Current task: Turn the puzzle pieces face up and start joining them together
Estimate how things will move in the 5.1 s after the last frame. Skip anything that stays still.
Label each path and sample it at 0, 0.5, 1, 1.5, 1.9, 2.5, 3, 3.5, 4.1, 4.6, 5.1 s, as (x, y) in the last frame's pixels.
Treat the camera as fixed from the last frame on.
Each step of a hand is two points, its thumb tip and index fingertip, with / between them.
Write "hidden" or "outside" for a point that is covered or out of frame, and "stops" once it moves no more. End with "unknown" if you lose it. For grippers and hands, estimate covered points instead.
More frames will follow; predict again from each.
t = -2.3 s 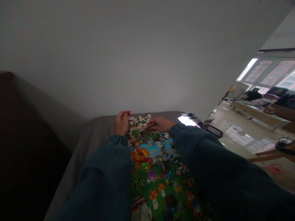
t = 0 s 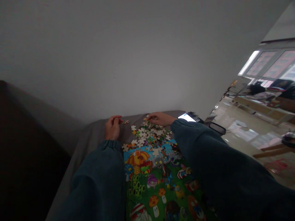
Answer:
pile of jigsaw pieces: (148, 134) (154, 131) (159, 128) (161, 127) (159, 130) (154, 130) stops
left hand: (120, 116)/(119, 114) (140, 125)/(141, 122) (157, 140)/(158, 130) (151, 140)/(148, 136) (155, 161)/(154, 152) (144, 158)/(143, 148) (146, 159)/(145, 151) (142, 155)/(141, 144) (141, 143)/(137, 137) (137, 145)/(136, 141) (139, 143)/(139, 140)
right hand: (152, 122)/(147, 122) (173, 137)/(167, 132) (173, 144)/(168, 137) (175, 146)/(174, 145) (176, 156)/(169, 150) (173, 153)/(165, 152) (173, 151)/(168, 150) (171, 148)/(168, 143) (170, 146)/(167, 139) (180, 143)/(178, 141) (170, 140)/(168, 138)

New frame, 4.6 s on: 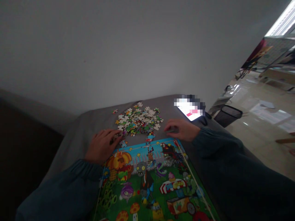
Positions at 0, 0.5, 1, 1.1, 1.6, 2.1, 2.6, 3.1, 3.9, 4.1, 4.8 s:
red jigsaw piece: hidden hidden hidden hidden hidden hidden hidden hidden hidden (104, 137) (87, 135)
left hand: (121, 137)/(121, 132) (122, 135)/(125, 131) (127, 137)/(129, 131) (126, 136)/(130, 131) (124, 137)/(130, 131) (127, 134)/(131, 131) (120, 131)/(124, 128) (111, 126)/(109, 121) (108, 133)/(109, 129) (108, 137)/(110, 132) (114, 144)/(118, 140)
right hand: (167, 133)/(164, 132) (158, 130)/(157, 127) (159, 129)/(156, 128) (159, 129)/(157, 128) (161, 127)/(160, 130) (161, 127)/(161, 130) (161, 127)/(160, 129) (165, 124)/(162, 121) (166, 126)/(161, 124) stops

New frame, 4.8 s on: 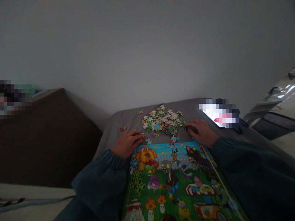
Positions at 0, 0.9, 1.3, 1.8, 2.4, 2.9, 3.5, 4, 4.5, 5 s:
left hand: (141, 139)/(144, 136) (143, 138)/(143, 136) (133, 135)/(133, 137) (132, 130)/(136, 129) (142, 133)/(141, 133) (145, 133)/(143, 134) (144, 132)/(142, 135) (147, 132)/(149, 128) (140, 127)/(141, 129) (150, 135)/(152, 127)

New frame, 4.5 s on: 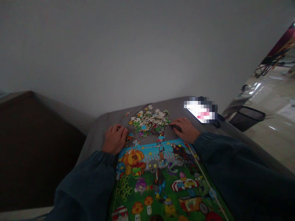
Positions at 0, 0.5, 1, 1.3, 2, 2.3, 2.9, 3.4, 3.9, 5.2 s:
left hand: (127, 130)/(128, 132) (137, 137)/(139, 128) (137, 136)/(138, 128) (138, 139)/(141, 129) (135, 140)/(137, 139) (137, 132)/(137, 126) (139, 127)/(142, 126) (136, 121)/(138, 123) (138, 125)/(142, 124) (121, 125)/(122, 126)

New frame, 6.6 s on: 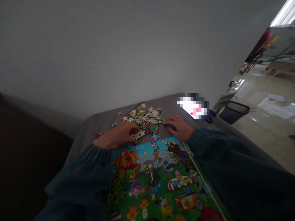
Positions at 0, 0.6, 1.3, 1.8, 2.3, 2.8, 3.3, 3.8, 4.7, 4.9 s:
left hand: (137, 142)/(140, 132) (139, 138)/(139, 134) (136, 130)/(133, 131) (127, 135)/(130, 133) (125, 147)/(125, 140) (124, 128)/(124, 127) (129, 119)/(128, 114) (130, 120)/(129, 120) (138, 129)/(140, 126) (137, 127)/(140, 123)

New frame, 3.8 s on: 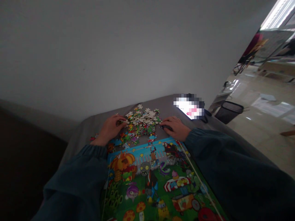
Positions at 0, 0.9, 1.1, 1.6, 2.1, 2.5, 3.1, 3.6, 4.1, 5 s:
left hand: (127, 122)/(126, 121) (135, 131)/(137, 127) (134, 128)/(137, 124) (135, 129)/(138, 126) (125, 119)/(127, 122) (134, 127)/(135, 122) (132, 126)/(132, 121) (131, 127)/(129, 128) (120, 128)/(129, 128) (137, 129)/(138, 130)
right hand: (165, 129)/(160, 126) (165, 129)/(160, 126) (165, 129)/(160, 126) (165, 129)/(160, 126) (165, 129)/(160, 126) (165, 129)/(160, 126) (165, 129)/(160, 126) (165, 129)/(160, 126) (165, 128)/(159, 126) (155, 127)/(152, 124)

